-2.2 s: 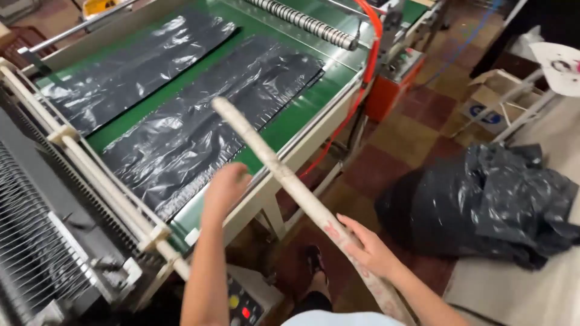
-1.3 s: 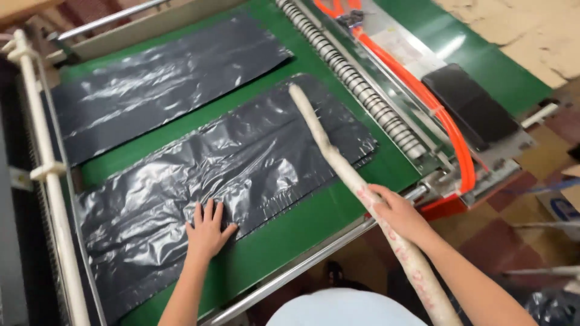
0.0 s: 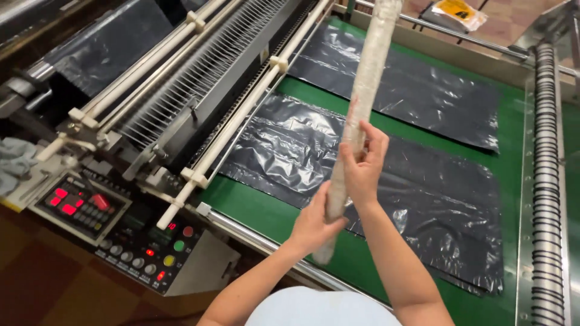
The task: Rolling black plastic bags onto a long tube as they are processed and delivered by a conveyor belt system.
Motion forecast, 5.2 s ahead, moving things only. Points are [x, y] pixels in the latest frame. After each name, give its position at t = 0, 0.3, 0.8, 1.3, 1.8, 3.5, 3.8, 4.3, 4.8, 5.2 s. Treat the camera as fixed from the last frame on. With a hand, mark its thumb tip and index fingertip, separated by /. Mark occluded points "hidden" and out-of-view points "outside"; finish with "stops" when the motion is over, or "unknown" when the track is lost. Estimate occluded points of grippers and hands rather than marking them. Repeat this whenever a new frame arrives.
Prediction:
long white wrapped tube: [360, 113] [335, 116] [352, 100] [333, 178] [377, 123] [316, 128] [396, 147] [458, 185] [397, 129] [314, 110]
left hand: [348, 221]/[330, 181] [290, 214]/[288, 179] [285, 214]/[296, 185] [227, 248]/[242, 227] [308, 249]/[304, 202] [244, 250]/[234, 251] [315, 189]/[309, 174] [333, 230]/[340, 205] [328, 195]/[332, 179] [303, 155]/[306, 146]
right hand: [344, 144]/[363, 123] [377, 129]/[391, 96] [360, 140]/[396, 107] [415, 139]/[424, 115] [343, 201]/[343, 164] [315, 145]/[323, 126] [390, 157]/[389, 160] [451, 195]/[463, 183] [394, 169]/[405, 147] [322, 158]/[327, 134]

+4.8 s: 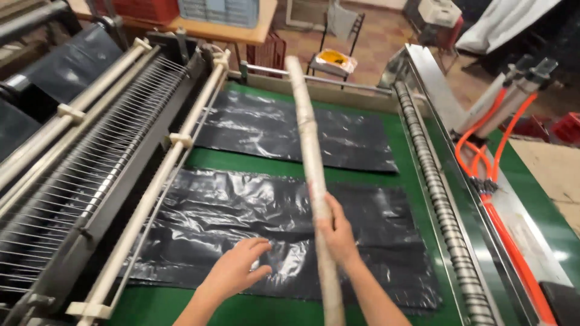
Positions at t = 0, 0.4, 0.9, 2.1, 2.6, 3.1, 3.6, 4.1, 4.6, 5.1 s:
long white wrapped tube: [315, 181] [231, 187] [233, 191] [322, 192] [211, 194] [289, 178] [297, 174] [219, 188] [187, 163] [244, 165]
left hand: [269, 269]/[269, 248] [230, 240]/[231, 228] [238, 230]/[236, 221] [266, 266]/[263, 246] [227, 253]/[219, 233] [289, 280]/[273, 237] [276, 283]/[262, 242] [226, 279]/[206, 243] [186, 243]/[170, 216] [245, 215]/[231, 198]
right hand: [324, 221]/[327, 195] [252, 234]/[250, 207] [244, 235]/[245, 209] [325, 227]/[332, 204] [229, 242]/[227, 212] [282, 228]/[296, 199] [292, 267]/[306, 234] [287, 284]/[289, 260] [308, 291]/[308, 274] [343, 313]/[340, 297]

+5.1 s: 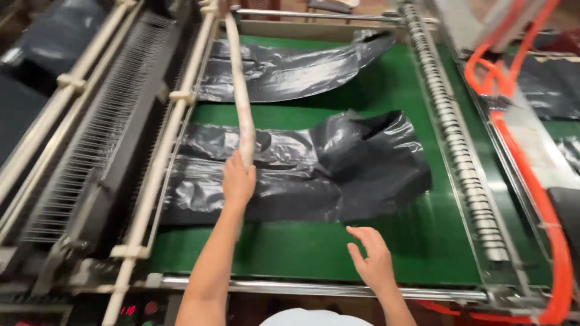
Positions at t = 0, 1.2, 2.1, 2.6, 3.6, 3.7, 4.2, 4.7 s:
long white wrapped tube: [244, 118] [205, 139] [253, 124] [374, 153] [155, 135] [183, 128] [364, 148] [316, 144]
left hand: [252, 167]/[236, 152] [210, 194]/[190, 169] [254, 171]/[242, 153] [367, 185]/[358, 168] [177, 194]/[149, 176] [202, 185]/[178, 169] [361, 193]/[353, 180] [317, 184]/[304, 163]
right hand: [352, 244]/[348, 230] [357, 245]/[355, 225] [363, 246]/[358, 242] [376, 236]/[378, 217] [332, 255]/[327, 242] [341, 256]/[335, 244] [373, 244]/[367, 232] [356, 244]/[357, 228]

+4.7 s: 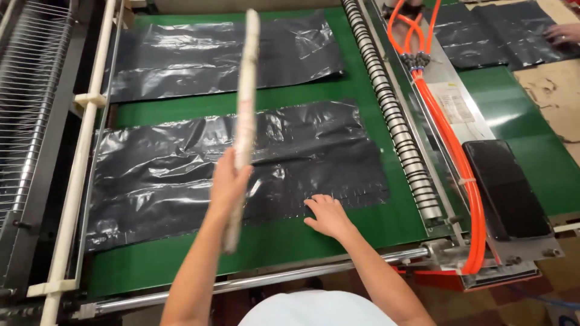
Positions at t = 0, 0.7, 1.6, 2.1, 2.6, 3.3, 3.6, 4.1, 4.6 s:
long white wrapped tube: [245, 127] [122, 132] [194, 121] [40, 155] [204, 122] [255, 115] [107, 138] [163, 127] [293, 126]
left hand: [252, 168]/[236, 149] [157, 186]/[130, 173] [201, 182]/[185, 159] [87, 215]/[51, 199] [217, 171]/[201, 152] [253, 181]/[239, 156] [138, 202]/[109, 180] [186, 175]/[164, 158] [295, 167]/[283, 149]
right hand: [306, 219]/[306, 203] [284, 243]/[275, 233] [316, 221]/[318, 203] [280, 247]/[267, 235] [302, 241]/[287, 228] [389, 191]/[333, 165] [359, 170]/[318, 167] [312, 220]/[302, 215] [321, 209]/[326, 193]

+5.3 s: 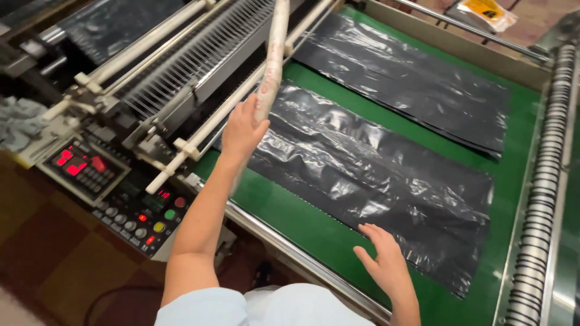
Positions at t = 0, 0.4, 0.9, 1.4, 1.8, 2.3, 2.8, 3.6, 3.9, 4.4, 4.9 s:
long white wrapped tube: [269, 86] [315, 94] [424, 173] [350, 99] [284, 77] [400, 130] [433, 181] [275, 99] [354, 124] [445, 199] [397, 154]
left hand: [265, 123]/[257, 97] [308, 130]/[299, 108] [403, 207]/[401, 183] [333, 147]/[325, 120] [276, 129]/[264, 106] [375, 175]/[377, 157] [414, 215]/[411, 191] [275, 137]/[262, 110] [342, 162]/[336, 138] [419, 229]/[420, 209] [397, 216]/[381, 181]
right hand: [357, 247]/[358, 228] [372, 262]/[370, 241] [385, 268]/[389, 252] [376, 261]/[386, 244] [371, 267]/[373, 246] [390, 284]/[392, 265] [392, 273]/[396, 258] [368, 273]/[372, 251] [376, 286]/[375, 265] [400, 300]/[396, 281] [367, 258]/[398, 225]

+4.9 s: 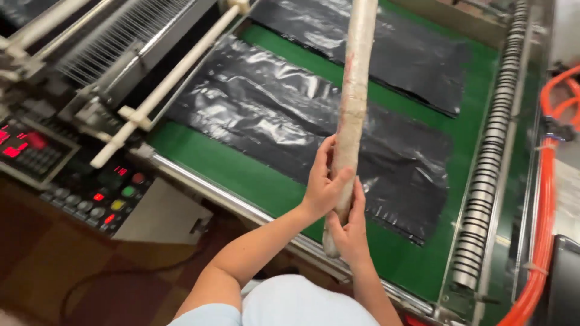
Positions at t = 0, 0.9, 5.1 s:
long white wrapped tube: [353, 104] [379, 107] [397, 125]
left hand: [354, 166]/[338, 133] [186, 227]/[191, 220] [178, 271]/[187, 268]
right hand: [328, 211]/[357, 177] [357, 169]/[381, 154] [364, 173]/[390, 158]

